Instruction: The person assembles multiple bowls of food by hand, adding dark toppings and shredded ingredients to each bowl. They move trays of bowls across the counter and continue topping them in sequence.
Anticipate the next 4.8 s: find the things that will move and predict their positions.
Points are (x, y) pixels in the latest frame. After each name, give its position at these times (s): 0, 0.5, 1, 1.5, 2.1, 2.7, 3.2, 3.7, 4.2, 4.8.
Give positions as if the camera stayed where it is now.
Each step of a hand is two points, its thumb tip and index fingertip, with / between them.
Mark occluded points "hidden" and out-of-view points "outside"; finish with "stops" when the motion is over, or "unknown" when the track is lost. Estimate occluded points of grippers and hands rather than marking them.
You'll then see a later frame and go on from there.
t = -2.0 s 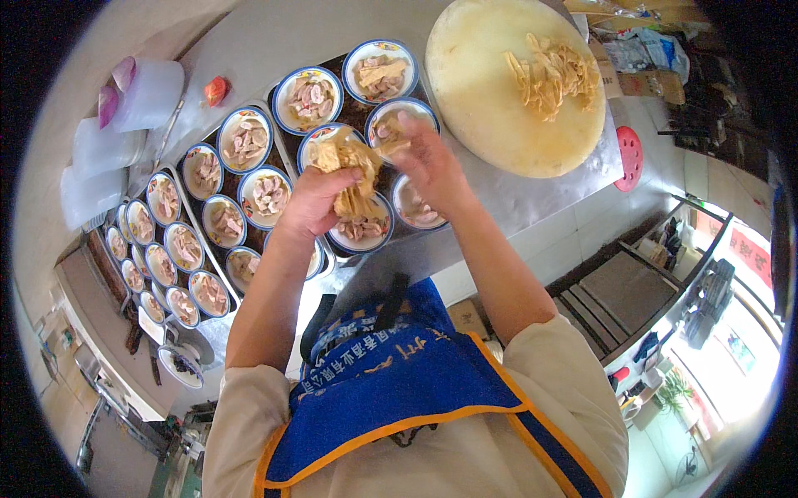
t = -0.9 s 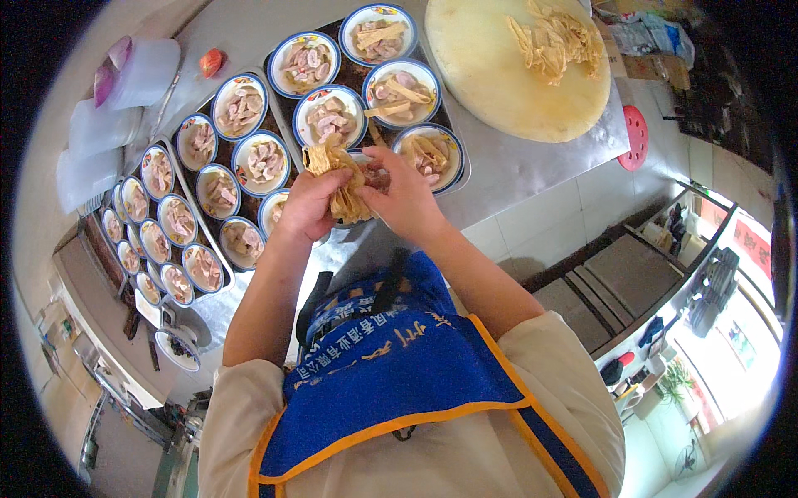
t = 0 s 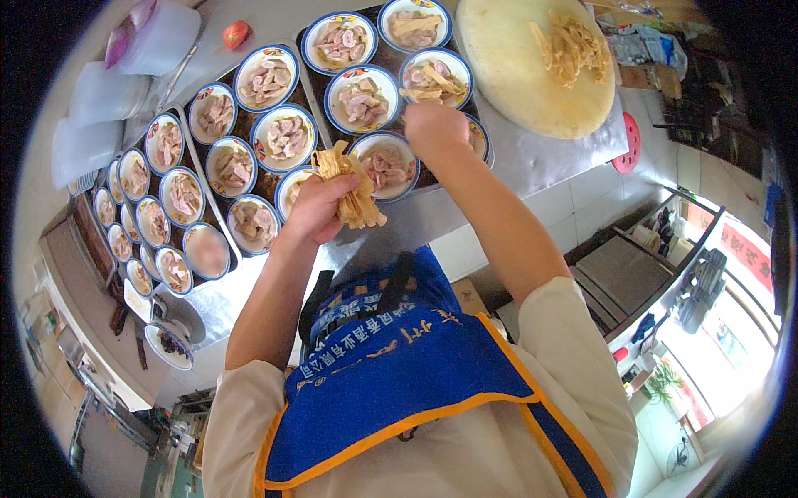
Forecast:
bunch of yellow tofu skin strips: (349, 187) (356, 190) (343, 192) (339, 180) (319, 165) (335, 132) (319, 136) (295, 160) (250, 159) (230, 202)
left hand: (355, 177)/(361, 171) (366, 186)/(369, 176) (358, 191)/(361, 175) (353, 178)/(364, 159) (333, 162)/(342, 148) (353, 126)/(357, 116) (336, 124)/(334, 112) (308, 146)/(311, 124) (254, 146)/(261, 124) (231, 197)/(238, 169)
right hand: (417, 123)/(420, 124) (369, 175)/(373, 173) (377, 160)/(381, 148) (351, 136)/(347, 135) (380, 105)/(375, 95) (327, 98)/(326, 93) (353, 45)/(359, 41) (287, 133)/(286, 121) (285, 67)/(287, 69) (282, 60)/(295, 46)

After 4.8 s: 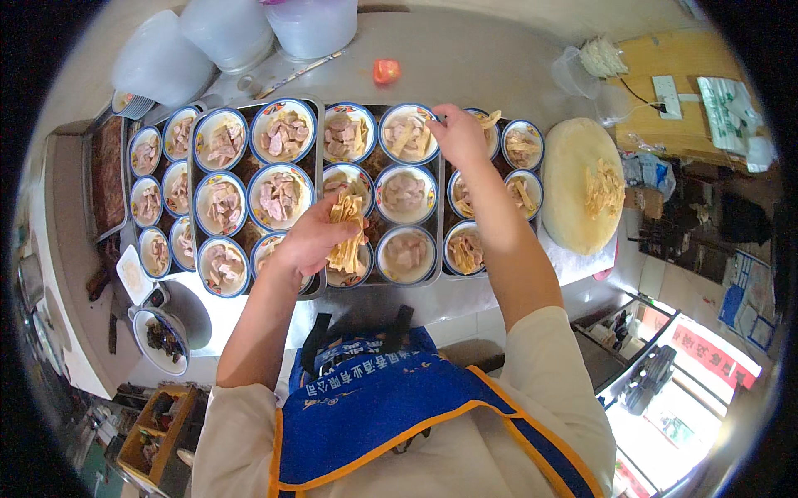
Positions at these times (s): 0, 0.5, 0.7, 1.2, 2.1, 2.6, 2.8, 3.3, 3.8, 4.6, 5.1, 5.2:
bunch of yellow tofu skin strips: (345, 229) (343, 216) (343, 212) (336, 220) (318, 240) (372, 221) (364, 220) (347, 231) (342, 245) (331, 261) (309, 262) (304, 261)
left hand: (357, 227)/(359, 201) (356, 205)/(354, 184) (353, 204)/(350, 181) (343, 210)/(341, 194) (312, 226)/(318, 211) (366, 211)/(368, 196) (366, 208)/(369, 195) (352, 221)/(354, 212) (346, 233)/(350, 224) (335, 248)/(338, 237) (310, 247)/(310, 233) (303, 247)/(303, 234)
right hand: (424, 123)/(433, 115) (339, 185)/(337, 181) (347, 160)/(346, 159) (337, 206)/(336, 193) (356, 203)/(364, 178) (402, 218)/(401, 211) (426, 206)/(421, 199) (442, 217)/(441, 206) (434, 255)/(431, 246) (405, 262)/(410, 248) (377, 257)/(379, 250) (374, 249)/(380, 238)

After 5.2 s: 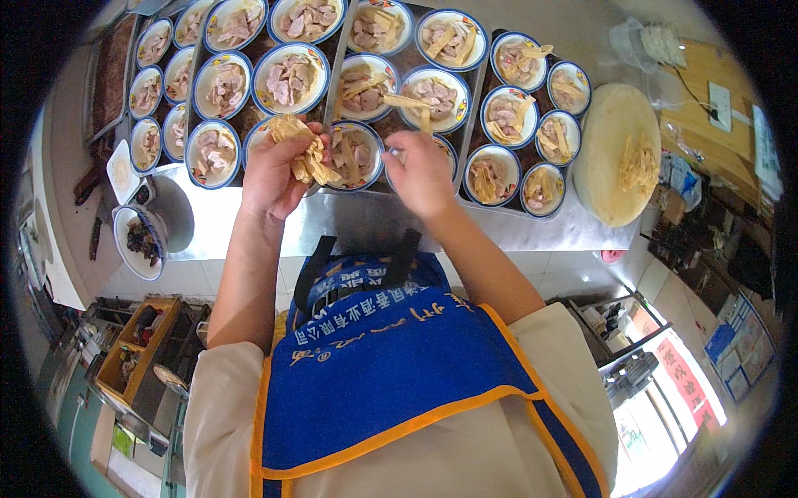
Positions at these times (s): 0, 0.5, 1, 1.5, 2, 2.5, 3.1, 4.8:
bunch of yellow tofu skin strips: (303, 151) (301, 148) (275, 145) (272, 149) (267, 157) (255, 154) (251, 160) (195, 172)
left hand: (305, 134)/(308, 120) (294, 132)/(293, 121) (270, 131)/(266, 116) (265, 135)/(264, 121) (265, 147)/(259, 130) (254, 143)/(252, 126) (249, 145)/(257, 135) (195, 161)/(200, 149)
right hand: (387, 152)/(396, 141) (350, 179)/(353, 166) (411, 119)/(417, 109) (445, 96)/(458, 83) (365, 160)/(362, 154) (434, 122)/(443, 117) (275, 160)/(282, 153) (228, 151)/(234, 146)

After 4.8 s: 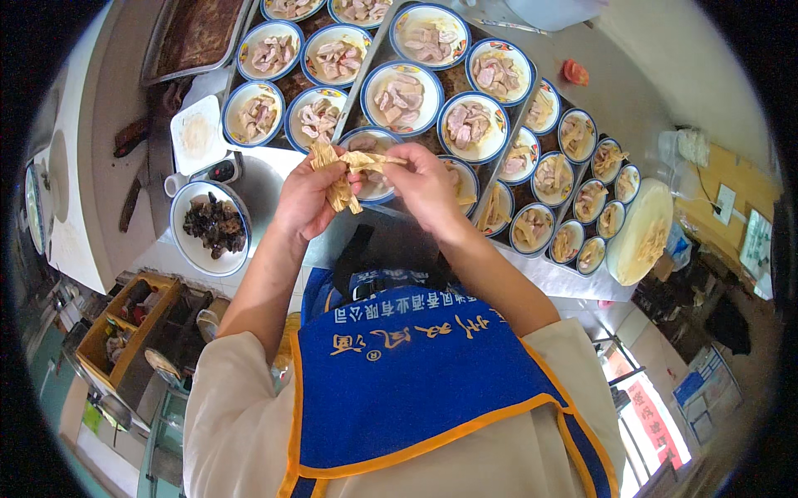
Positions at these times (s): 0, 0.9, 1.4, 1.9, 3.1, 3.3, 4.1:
bunch of yellow tofu skin strips: (335, 174) (292, 175) (351, 133) (352, 118) (435, 113) (420, 98) hidden
left hand: (341, 163)/(348, 151) (292, 152)/(299, 149) (356, 108)/(364, 113) (363, 103)/(372, 97) (432, 87)/(450, 91) (417, 66)/(437, 73) (466, 37)/(468, 44)
right hand: (383, 166)/(385, 161) (397, 179)/(402, 156) (371, 124)/(372, 107) (414, 100)/(418, 90) (474, 122)/(471, 120) (484, 136)/(487, 130) (569, 231)/(570, 225)

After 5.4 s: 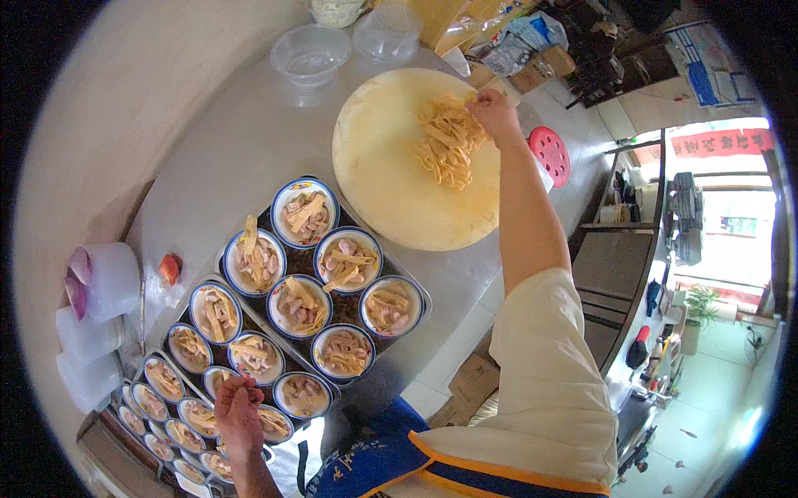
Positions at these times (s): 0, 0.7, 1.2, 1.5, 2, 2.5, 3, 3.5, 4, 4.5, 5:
small handful of yellow tofu skin strips: (474, 112) (267, 325) (163, 445) (163, 435) (165, 421) (164, 443) (163, 442) (153, 434) (147, 433) (146, 431) (138, 429)
left hand: (242, 389)/(242, 380) (239, 355)/(237, 320) (167, 452)/(166, 442) (158, 438)/(158, 433) (148, 412)/(151, 409) (148, 434)/(149, 429) (150, 436)/(151, 431) (144, 433)/(141, 421) (142, 434)/(135, 424) (142, 434)/(135, 422) (136, 433)/(125, 417)
right hand: (464, 105)/(476, 100) (262, 316)/(261, 306) (178, 455)/(169, 443) (161, 432)/(150, 417) (151, 389)/(147, 381) (153, 380)/(155, 372) (141, 390)/(141, 385) (132, 402)/(126, 386) (151, 428)/(152, 421) (133, 399)/(133, 394) (134, 410)/(135, 405)

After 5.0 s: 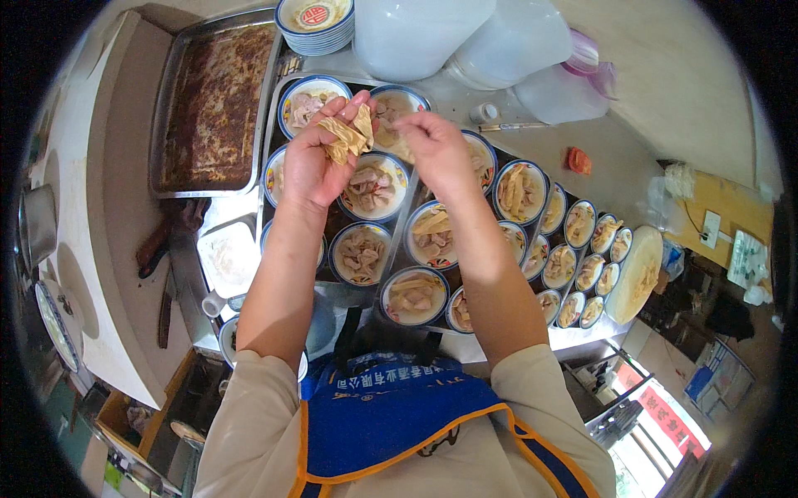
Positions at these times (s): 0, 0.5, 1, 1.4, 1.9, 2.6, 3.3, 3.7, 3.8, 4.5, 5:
small handful of yellow tofu skin strips: (348, 136) (320, 147) (310, 191) (337, 229) (324, 227) hidden hidden hidden hidden hidden hidden
left hand: (337, 133)/(345, 100) (314, 141)/(317, 115) (304, 181)/(310, 162) (334, 219)/(344, 190) (319, 215)/(327, 197) (308, 108)/(307, 108) (262, 90)/(273, 100) (439, 202)/(434, 224) (494, 237)/(489, 254) (579, 278)/(576, 283) (573, 290)/(572, 292)
right hand: (404, 127)/(399, 123) (400, 121)/(406, 121) (387, 174)/(388, 158) (354, 225)/(356, 212) (393, 201)/(399, 190) (366, 233)/(367, 216) (508, 320)/(510, 310) (609, 315)/(610, 312) (620, 308)/(622, 306) (639, 279)/(639, 275) (638, 266)/(642, 267)

